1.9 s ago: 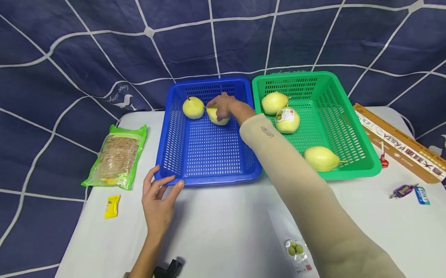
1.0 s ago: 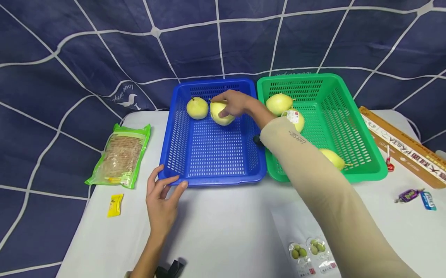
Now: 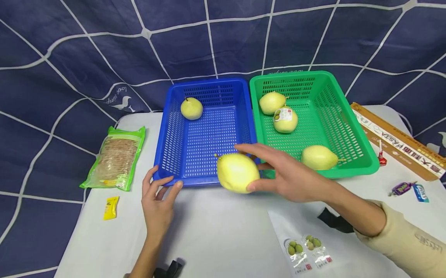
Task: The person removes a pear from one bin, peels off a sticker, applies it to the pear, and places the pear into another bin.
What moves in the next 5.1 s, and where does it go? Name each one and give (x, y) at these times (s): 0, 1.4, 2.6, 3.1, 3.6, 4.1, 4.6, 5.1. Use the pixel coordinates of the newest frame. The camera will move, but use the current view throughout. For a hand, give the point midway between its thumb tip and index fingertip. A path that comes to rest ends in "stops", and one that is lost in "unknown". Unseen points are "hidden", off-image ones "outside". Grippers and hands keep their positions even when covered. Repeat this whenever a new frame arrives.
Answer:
yellow pear: (238, 172) (250, 213) (249, 212) (249, 211) stops
white fruit sticker: (297, 256) (297, 256) (297, 256) (298, 256) (293, 245) (278, 229) (251, 218) (249, 213)
left hand: (173, 183) (212, 200) (238, 212) (238, 211) (238, 211) stops
right hand: (238, 171) (251, 211) (285, 232) (290, 251) (291, 239) (278, 223) (251, 212) (247, 206)

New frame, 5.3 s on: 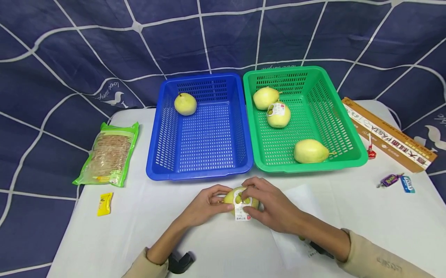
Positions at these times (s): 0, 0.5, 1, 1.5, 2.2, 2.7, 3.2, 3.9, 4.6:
left hand: (231, 201) (235, 203) (236, 203) (239, 207) (239, 209) (237, 210) (233, 212) (237, 205) (237, 204)
right hand: (241, 207) (240, 206) (242, 206) (243, 198) (245, 194) (243, 194) (241, 196) (241, 199) (248, 198)

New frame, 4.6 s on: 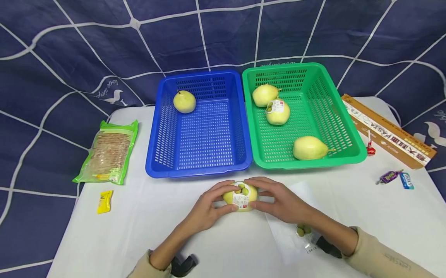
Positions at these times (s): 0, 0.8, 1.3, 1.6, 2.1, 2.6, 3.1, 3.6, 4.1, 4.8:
yellow pear: (240, 196) (240, 196) (240, 196) (242, 195) (270, 165) (299, 95) (310, 94) (306, 118) (304, 123) (303, 126)
white fruit sticker: (241, 196) (241, 196) (241, 195) (243, 195) (272, 164) (306, 89) (317, 89) (313, 113) (312, 119) (306, 128)
left hand: (236, 202) (236, 201) (236, 201) (238, 201) (265, 167) (304, 86) (316, 83) (312, 107) (308, 114) (310, 114)
right hand: (246, 196) (330, 164) (318, 164) stops

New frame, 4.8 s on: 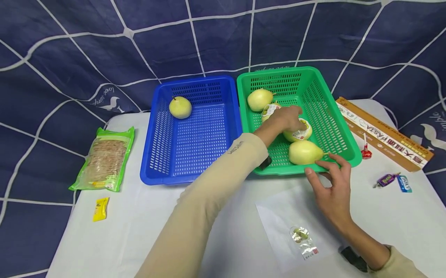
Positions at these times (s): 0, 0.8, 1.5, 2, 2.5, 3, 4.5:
left hand: (304, 118) (222, 131) (140, 176) (149, 181) (150, 181) stops
right hand: (312, 170) (312, 170) (312, 170) (313, 170) (313, 171) (264, 151) (173, 108)

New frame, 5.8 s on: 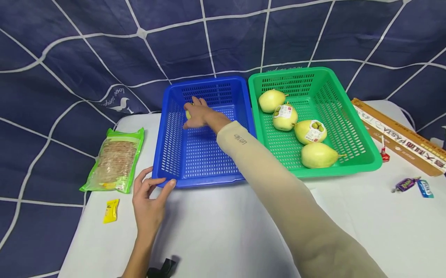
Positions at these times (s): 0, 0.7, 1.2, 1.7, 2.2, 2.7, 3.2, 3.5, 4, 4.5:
yellow pear: (193, 113) (197, 118) (204, 111) (248, 163) (259, 212) (254, 218) stops
left hand: (165, 183) (165, 184) (166, 184) (164, 184) (164, 185) (165, 193) (218, 214) (243, 217) (248, 220) (247, 219)
right hand: (179, 117) (186, 115) (196, 106) (250, 158) (261, 210) (256, 220) (256, 220) (257, 221) (279, 224) (311, 243)

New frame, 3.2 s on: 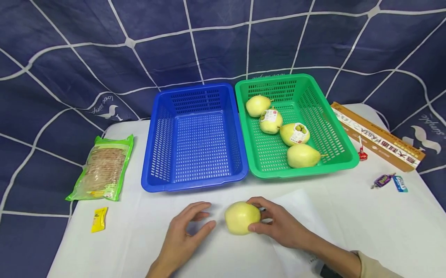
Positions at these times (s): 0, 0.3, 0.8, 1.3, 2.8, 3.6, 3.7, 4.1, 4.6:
white fruit sticker: (308, 245) (308, 245) (308, 245) (312, 245) (247, 223) (244, 215) stops
left hand: (208, 215) (232, 217) (237, 220) (236, 219) (235, 216) (232, 211) (231, 212) (238, 216) (242, 217)
right hand: (245, 220) (245, 220) (267, 223) (297, 240) (246, 220) (244, 220) (244, 219) (243, 221) (246, 215)

